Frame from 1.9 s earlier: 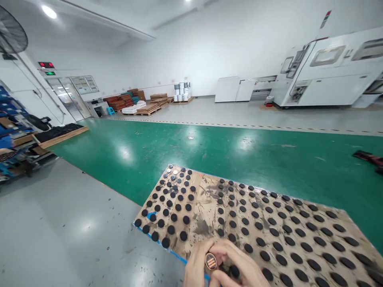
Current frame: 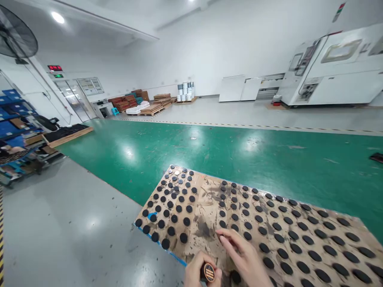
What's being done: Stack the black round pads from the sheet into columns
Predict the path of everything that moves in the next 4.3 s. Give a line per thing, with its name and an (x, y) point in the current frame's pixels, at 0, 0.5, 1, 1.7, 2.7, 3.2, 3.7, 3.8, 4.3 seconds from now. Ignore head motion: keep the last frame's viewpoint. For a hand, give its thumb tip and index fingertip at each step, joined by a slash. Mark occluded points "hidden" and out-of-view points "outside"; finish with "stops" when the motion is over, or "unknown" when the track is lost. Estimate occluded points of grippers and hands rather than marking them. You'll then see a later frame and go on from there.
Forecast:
long column of black round pads: (208, 273) (206, 271) (210, 266) (218, 259) (214, 233) (222, 228) (227, 232) (221, 230) (225, 227)
left hand: (216, 259)/(213, 270) (215, 257)/(212, 268) (218, 253)/(214, 265) (229, 248)/(222, 261) (226, 227)/(216, 238) (240, 232)/(226, 236) (246, 236)/(230, 238) (237, 231)/(224, 237) (242, 227)/(226, 233)
right hand: (220, 239)/(215, 239) (220, 231)/(216, 231) (220, 226)/(217, 225) (228, 232)/(228, 234) (221, 205)/(218, 207) (234, 239)/(229, 238) (245, 226)/(242, 227) (235, 228)/(232, 226) (236, 214)/(233, 214)

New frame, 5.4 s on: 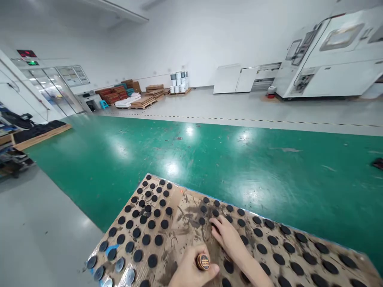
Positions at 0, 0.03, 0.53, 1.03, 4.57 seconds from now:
long column of black round pads: (203, 261) (203, 263) (204, 257) (203, 253) (195, 243)
left hand: (218, 265)/(205, 267) (218, 264)/(206, 268) (218, 254)/(207, 261) (216, 250)/(205, 253) (210, 247)/(201, 248)
right hand: (215, 225)/(209, 222) (214, 226)/(209, 223) (216, 211)/(211, 211) (215, 200)/(214, 204) (225, 258)/(222, 251)

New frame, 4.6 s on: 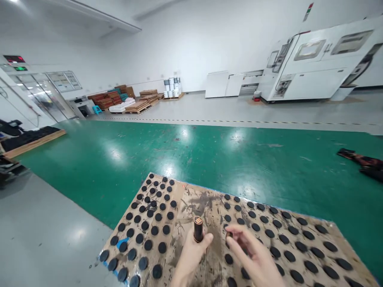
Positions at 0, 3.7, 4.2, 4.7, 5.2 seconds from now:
long column of black round pads: (198, 230) (200, 246) (213, 263) (198, 258) (198, 245)
left hand: (211, 230)/(204, 235) (217, 241)/(203, 248) (229, 261)/(214, 266) (212, 240)/(202, 249) (206, 223)/(203, 230)

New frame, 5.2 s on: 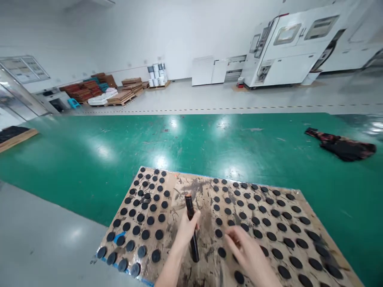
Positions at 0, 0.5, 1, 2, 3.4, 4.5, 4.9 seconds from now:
long column of black round pads: (192, 227) (195, 223) (195, 222) (195, 220) (193, 213) stops
left hand: (199, 207)/(196, 213) (195, 209)/(192, 208) (195, 211)/(191, 206) (194, 209)/(190, 207) (190, 209)/(188, 208) (186, 211)/(188, 209) (185, 208)/(189, 209)
right hand: (224, 236)/(223, 239) (218, 256)/(208, 250) (208, 270)/(198, 256) (196, 256)/(192, 243) (191, 235)/(189, 222) (188, 222)/(187, 214) (190, 216)/(188, 207)

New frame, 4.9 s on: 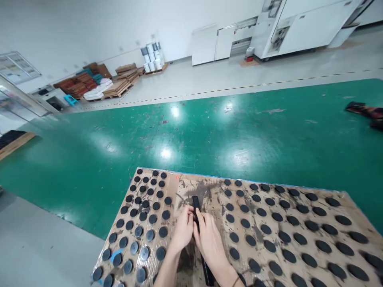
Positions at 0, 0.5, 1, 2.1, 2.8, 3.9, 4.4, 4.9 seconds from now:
long column of black round pads: (199, 233) (202, 246) (202, 244) (203, 234) stops
short column of black round pads: hidden hidden hidden (193, 205) (211, 246) (219, 253) (220, 245) (219, 236)
left hand: (191, 211)/(195, 211) (191, 211)/(195, 213) (192, 208)/(196, 212) (197, 206)/(198, 204) (217, 248)/(215, 239) (221, 255)/(211, 224) (221, 250)/(216, 226) (221, 240)/(225, 233)
right hand: (196, 221)/(195, 209) (196, 217)/(193, 207) (197, 204)/(194, 201) (213, 203)/(218, 213) (237, 264)/(224, 255) (229, 235)/(225, 230) (228, 224)/(225, 221) (229, 217)/(226, 216)

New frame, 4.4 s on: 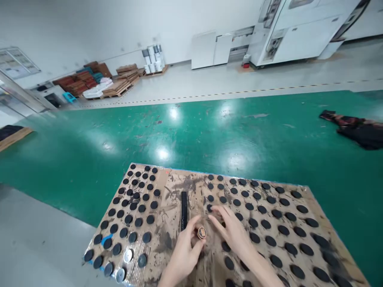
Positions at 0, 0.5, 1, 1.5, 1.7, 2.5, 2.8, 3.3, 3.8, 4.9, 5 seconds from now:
short column of black round pads: (202, 233) (202, 225) (204, 220) (203, 213) (202, 212) (210, 204) (210, 206) (209, 208) (209, 212) (210, 223) (212, 226)
left hand: (202, 237)/(201, 216) (203, 228)/(207, 222) (207, 222)/(209, 219) (205, 211)/(207, 210) (206, 212)/(208, 210) (213, 208)/(213, 207) (214, 207)/(213, 208) (215, 208)/(213, 210) (214, 212)/(212, 214) (217, 222)/(216, 224) (218, 224)/(217, 226)
right hand: (211, 215)/(208, 212) (211, 208)/(209, 207) (211, 199)/(208, 196) (209, 192)/(208, 193) (207, 178)/(206, 181) (216, 189)/(214, 191) (218, 188)/(216, 189) (223, 201)/(217, 201) (220, 211)/(217, 211) (223, 238)/(216, 234) (223, 239)/(215, 235)

